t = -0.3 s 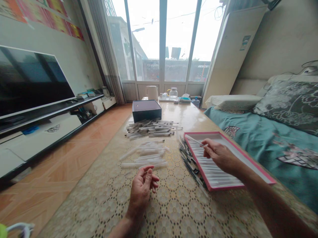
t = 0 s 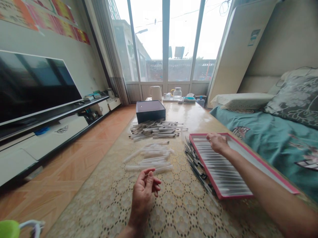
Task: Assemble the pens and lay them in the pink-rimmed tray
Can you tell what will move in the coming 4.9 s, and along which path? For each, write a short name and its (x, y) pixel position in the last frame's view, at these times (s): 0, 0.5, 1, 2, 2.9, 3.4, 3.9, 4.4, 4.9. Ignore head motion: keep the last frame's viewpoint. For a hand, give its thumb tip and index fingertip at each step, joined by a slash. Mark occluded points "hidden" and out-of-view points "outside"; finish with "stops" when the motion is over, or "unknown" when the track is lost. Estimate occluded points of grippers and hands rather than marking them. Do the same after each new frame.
translucent white pen barrel: (161, 169) (161, 169) (159, 171) (151, 176) (155, 177) (151, 174) (150, 176) (151, 176) (154, 176)
small black pen end plug: hidden hidden hidden hidden hidden hidden hidden (182, 163) (173, 177)
left hand: (155, 172)/(154, 171) (154, 172)/(153, 172) (161, 176)/(160, 178) (155, 173)/(157, 174) (158, 174)/(160, 176) (152, 175)/(154, 172) (154, 174)/(156, 172) (156, 174)/(157, 172) (158, 174)/(159, 173)
right hand: (207, 140)/(208, 140) (201, 140)/(198, 142) (176, 170)/(172, 170) (197, 155)/(193, 156) (178, 186)/(176, 185) (194, 160)/(193, 164) (194, 161)/(191, 163) (183, 164)/(180, 163) (172, 178)/(172, 178)

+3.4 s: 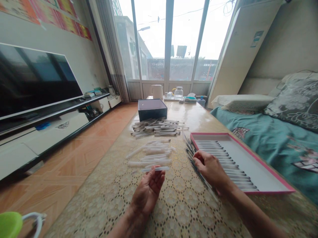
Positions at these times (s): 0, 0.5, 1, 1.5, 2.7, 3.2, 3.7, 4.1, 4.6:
translucent white pen barrel: (154, 169) (154, 170) (154, 171) (158, 171) (160, 172) stops
small black pen end plug: hidden hidden (184, 160) (175, 172) (176, 174) stops
left hand: (155, 170)/(156, 168) (157, 169)/(158, 168) (158, 169)/(159, 168) (161, 170)/(161, 169) (163, 171)/(164, 171) stops
right hand: (195, 157)/(194, 161) (194, 158)/(192, 161) (184, 161)/(182, 160) (175, 174)/(174, 174) (177, 175)/(178, 183) (178, 173)/(180, 189) (177, 174)/(177, 184) stops

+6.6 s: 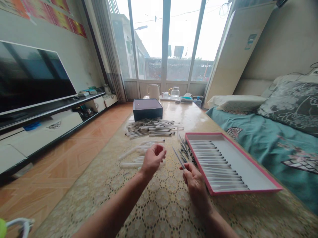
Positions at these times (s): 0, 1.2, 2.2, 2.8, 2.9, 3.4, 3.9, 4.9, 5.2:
translucent white pen barrel: (179, 159) (163, 177) (160, 183) (200, 137) (198, 136) (195, 137) (198, 140) stops
translucent white pen barrel: hidden hidden (152, 165) (152, 165) (152, 165) (152, 165) (150, 167) (145, 166) (143, 167)
thin dark pen refill: hidden hidden hidden hidden hidden hidden hidden (172, 164) (169, 173)
clear pen cap: (163, 157) (148, 173) hidden hidden hidden hidden hidden hidden hidden
left hand: (167, 150)/(167, 151) (151, 173)/(152, 174) (154, 176)/(155, 177) (146, 166)/(146, 164) (145, 166)/(146, 164) (145, 166)/(147, 165) (141, 171)/(145, 164) (139, 165)/(137, 163) (134, 163)/(131, 164)
right hand: (184, 169)/(180, 169) (174, 182)/(172, 182) (166, 185)/(167, 199) (208, 139)/(206, 140) (208, 137)/(205, 138) (203, 137)/(199, 137) (185, 152)/(185, 156) (175, 169)/(174, 168) (173, 178)/(171, 178)

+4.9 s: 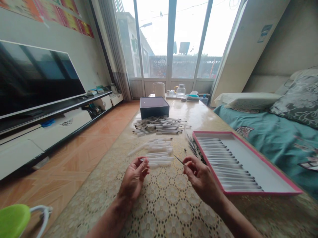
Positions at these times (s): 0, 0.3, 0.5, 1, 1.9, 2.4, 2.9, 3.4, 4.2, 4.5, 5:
translucent white pen barrel: (155, 162) (152, 163) (153, 163) (166, 178) (155, 166) (158, 167) (160, 168) stops
thin dark pen refill: (181, 161) (178, 170) (176, 172) hidden hidden hidden hidden hidden hidden hidden hidden
small black pen end plug: hidden hidden hidden hidden (180, 155) (175, 170) (176, 170) stops
left hand: (148, 161)/(146, 159) (143, 159)/(141, 160) (145, 159)/(142, 160) (169, 178)/(172, 179) (153, 165)/(154, 164) (158, 167)/(157, 165) (159, 167)/(158, 166) stops
right hand: (185, 166)/(184, 165) (183, 175)/(180, 175) (182, 176)/(179, 177) (178, 170)/(175, 179) (182, 155)/(181, 157) (174, 173)/(176, 174) (175, 173)/(177, 173) (176, 171)/(176, 172) (176, 173)/(176, 176) (177, 172)/(175, 178) (177, 172)/(176, 180)

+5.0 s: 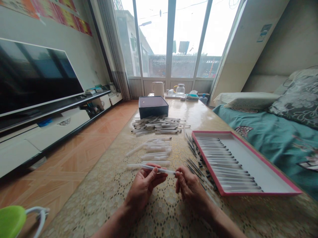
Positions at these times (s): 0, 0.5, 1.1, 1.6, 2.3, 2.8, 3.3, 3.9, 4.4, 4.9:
translucent white pen barrel: (160, 170) (160, 171) (160, 170) (161, 175) (178, 162) (179, 162) (180, 166) (170, 177) (168, 177) (170, 181)
small black pen end plug: (176, 173) (176, 174) (175, 174) (170, 178) hidden hidden hidden hidden hidden hidden
clear pen cap: hidden hidden hidden hidden hidden hidden (159, 163) (157, 172) (158, 173) hidden
left hand: (159, 169)/(159, 168) (159, 169)/(159, 169) (159, 169)/(160, 168) (167, 176)/(168, 176) (160, 158)/(163, 161) (160, 158)/(163, 160) (160, 161)/(160, 159) (158, 169)/(156, 170) (160, 170)/(157, 172) (163, 174)/(162, 178)
right hand: (176, 173)/(175, 181) (177, 173)/(177, 186) (176, 174)/(175, 181) (172, 179)/(170, 179) (180, 169)/(180, 176) (180, 169)/(179, 174) (183, 172)/(181, 178) (176, 182)/(179, 188) (174, 183)/(177, 189) (174, 185)/(177, 195)

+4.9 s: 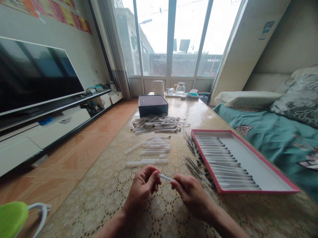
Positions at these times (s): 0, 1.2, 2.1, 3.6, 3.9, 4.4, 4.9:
translucent white pen barrel: (166, 178) (204, 132) (205, 136) stops
translucent white pen barrel: (139, 163) (139, 163) (140, 166) (143, 165) (155, 168) (148, 165) (148, 165)
thin dark pen refill: hidden hidden (195, 171) (168, 173) hidden hidden hidden
left hand: (161, 172)/(159, 175) (152, 163)/(153, 163) (141, 169)/(145, 163) (144, 163)/(146, 165) (156, 168)/(155, 168) (149, 167)/(148, 165) (150, 166)/(149, 165)
right hand: (172, 182)/(175, 193) (207, 133)/(205, 134) (197, 179)/(194, 175) (180, 178)/(179, 183) (174, 177)/(172, 175) (203, 163)/(197, 162) (200, 162)/(196, 158)

